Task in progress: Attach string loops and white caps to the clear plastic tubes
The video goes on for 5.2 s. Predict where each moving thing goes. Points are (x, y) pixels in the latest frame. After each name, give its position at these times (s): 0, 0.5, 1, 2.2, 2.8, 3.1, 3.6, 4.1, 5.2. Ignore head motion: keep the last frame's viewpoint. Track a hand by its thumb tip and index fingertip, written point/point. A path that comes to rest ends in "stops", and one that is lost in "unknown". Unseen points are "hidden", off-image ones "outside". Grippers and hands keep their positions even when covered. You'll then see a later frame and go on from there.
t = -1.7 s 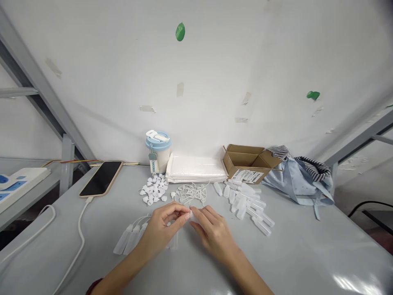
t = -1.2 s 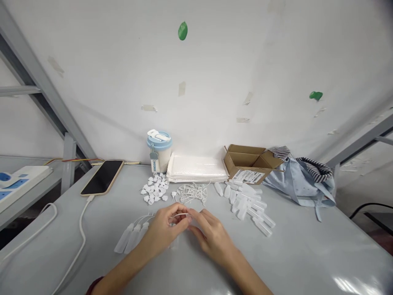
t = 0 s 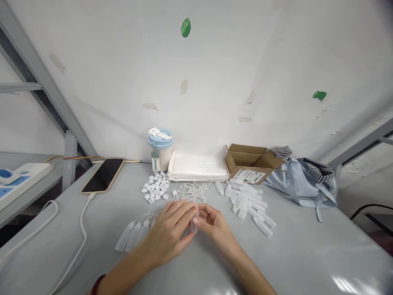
clear plastic tube: (194, 224) (192, 227) (183, 236) stops
clear plastic tube: (219, 188) (219, 188) (219, 188) (219, 188) (226, 193) (223, 197) (210, 207) (208, 213) (199, 227)
white string loop with cap: hidden hidden hidden hidden hidden hidden (190, 213) (197, 214) (201, 211)
left hand: (193, 223)/(201, 212) (189, 234)/(197, 221) (178, 241)/(188, 231) (183, 212)/(182, 204) (185, 211)/(181, 203) (185, 209)/(183, 201) (177, 192)/(192, 208) (179, 193)/(198, 214) (194, 232)/(203, 214)
right hand: (194, 218)/(190, 210) (203, 213)/(198, 215) (217, 197)/(215, 198) (217, 199)/(217, 191) (226, 194)/(223, 188) (218, 194)/(220, 194) (206, 207)/(202, 203) (202, 211)/(199, 201) (195, 220)/(192, 212)

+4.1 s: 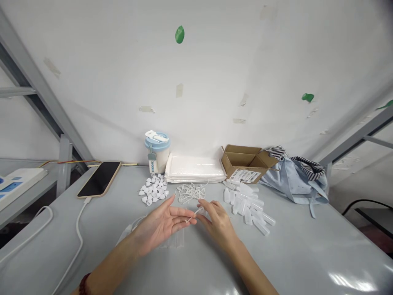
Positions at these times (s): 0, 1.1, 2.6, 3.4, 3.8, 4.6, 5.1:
clear plastic tube: (204, 212) (196, 226) (195, 226) (187, 236) stops
left hand: (176, 194)/(196, 214) (192, 232)/(201, 214) (192, 233)/(200, 214) (185, 246)/(194, 227) (189, 249)/(195, 227) (164, 212)/(183, 207) (168, 203)/(180, 196)
right hand: (199, 211)/(196, 201) (193, 220)/(189, 213) (201, 213)/(192, 218) (214, 209)/(206, 213) (215, 206)/(207, 212) (230, 198)/(223, 193) (222, 198)/(219, 202)

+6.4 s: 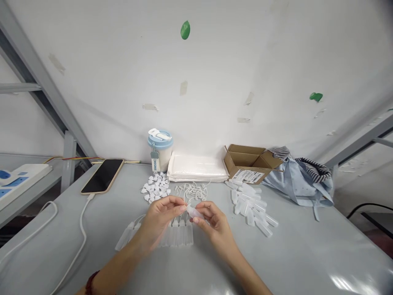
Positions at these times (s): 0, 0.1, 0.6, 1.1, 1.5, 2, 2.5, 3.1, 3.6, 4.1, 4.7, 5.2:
clear plastic tube: (195, 213) (195, 213) (192, 216) (192, 212) (198, 210) (201, 214) (197, 215) (199, 220) (199, 232) (197, 235) stops
white string loop with cap: (186, 206) (186, 206) (189, 203) (187, 199) (197, 199) (198, 198) (196, 199) (198, 203) (199, 212) (194, 214) stops
left hand: (185, 205)/(184, 206) (185, 205)/(184, 206) (188, 211)/(186, 209) (186, 207)/(185, 196) (191, 220)/(199, 205) (193, 224)/(193, 198) (192, 223)/(196, 201) (194, 227)/(203, 208) (196, 243)/(206, 224) (193, 245)/(203, 230) (192, 217)/(196, 208) (178, 187)/(181, 189)
right hand: (194, 218)/(196, 211) (195, 217)/(197, 210) (192, 222)/(188, 204) (192, 218)/(190, 207) (198, 212)/(196, 202) (204, 207)/(197, 202) (203, 208)/(193, 206) (198, 210)/(190, 208) (226, 190)/(223, 191) (237, 191)/(234, 193) (243, 199)/(242, 206) (243, 203)/(244, 214)

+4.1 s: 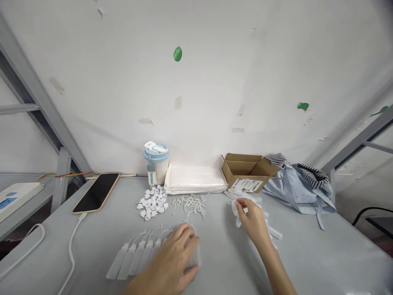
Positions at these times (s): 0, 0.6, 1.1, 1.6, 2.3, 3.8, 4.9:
clear plastic tube: (239, 220) (239, 220) (240, 220) (239, 219) (237, 213) (195, 228) (193, 231)
white string loop with cap: hidden hidden (178, 198) (167, 207) (171, 212) (188, 232) (186, 222)
left hand: (192, 267)/(203, 248) (190, 234)/(195, 223) (176, 201)/(179, 203) (168, 203)/(169, 202) (173, 206)/(172, 207) (190, 224)/(190, 226) (190, 226)/(194, 226)
right hand: (237, 202)/(234, 203) (243, 210)/(243, 218) (244, 215)/(246, 226) (240, 213)/(244, 228) (237, 215)/(240, 226) (200, 231)/(190, 219) (193, 239)/(189, 223)

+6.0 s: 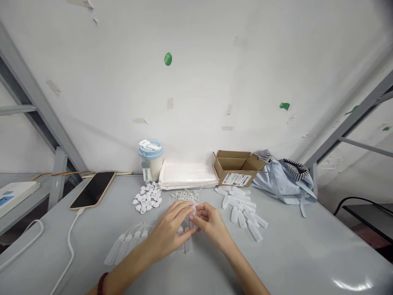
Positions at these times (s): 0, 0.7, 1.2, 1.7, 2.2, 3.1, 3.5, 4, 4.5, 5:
clear plastic tube: (193, 220) (192, 240) stops
clear plastic tube: hidden (225, 202) (225, 202) (225, 202) (225, 203) (220, 197) (207, 200) (194, 205) (185, 211) (184, 215)
white string loop with cap: (194, 206) (194, 225) (193, 226) (192, 222) (192, 222) (192, 222) (192, 222) (192, 222) hidden hidden
white string loop with cap: hidden hidden hidden hidden hidden (169, 192) (164, 197) (168, 207) (179, 209) (178, 208)
left hand: (190, 226)/(197, 213) (190, 248)/(198, 235) (190, 249)/(197, 231) (171, 200)/(174, 200) (170, 193)/(174, 198) (166, 193)/(167, 198) (161, 198)/(164, 200) (163, 205)/(165, 209) (180, 211)/(179, 215) (177, 210)/(176, 214)
right hand: (189, 216)/(193, 213) (198, 234)/(197, 236) (198, 235)/(195, 234) (229, 201)/(222, 198) (233, 208)/(221, 200) (222, 202)/(216, 201) (207, 203)/(205, 205) (197, 208)/(195, 207) (189, 215)/(188, 204) (185, 218)/(191, 221)

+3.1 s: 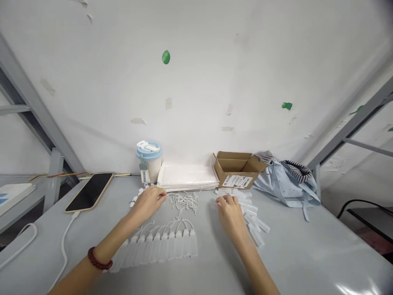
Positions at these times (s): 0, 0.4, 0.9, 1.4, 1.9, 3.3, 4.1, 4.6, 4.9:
clear plastic tube: (220, 201) (207, 205) (193, 210) (184, 217) (182, 221) (182, 223) (178, 222) (185, 225) (186, 225)
white string loop with cap: (168, 195) (162, 200) (167, 211) (178, 213) (177, 212) (176, 215) stops
left hand: (164, 195)/(166, 201) (159, 201)/(163, 204) (161, 208)/(163, 213) (178, 216)/(178, 220) (176, 215)/(175, 219) (178, 221)/(180, 218) (179, 222)/(182, 228) (180, 221)/(182, 222) (182, 221)/(185, 222)
right hand: (222, 205)/(216, 204) (207, 207)/(205, 209) (197, 213)/(194, 211) (188, 220)/(187, 208) (184, 223)/(190, 226) (183, 228)/(177, 220) (184, 223)/(185, 221) (185, 230)/(182, 220) (185, 224)/(183, 219)

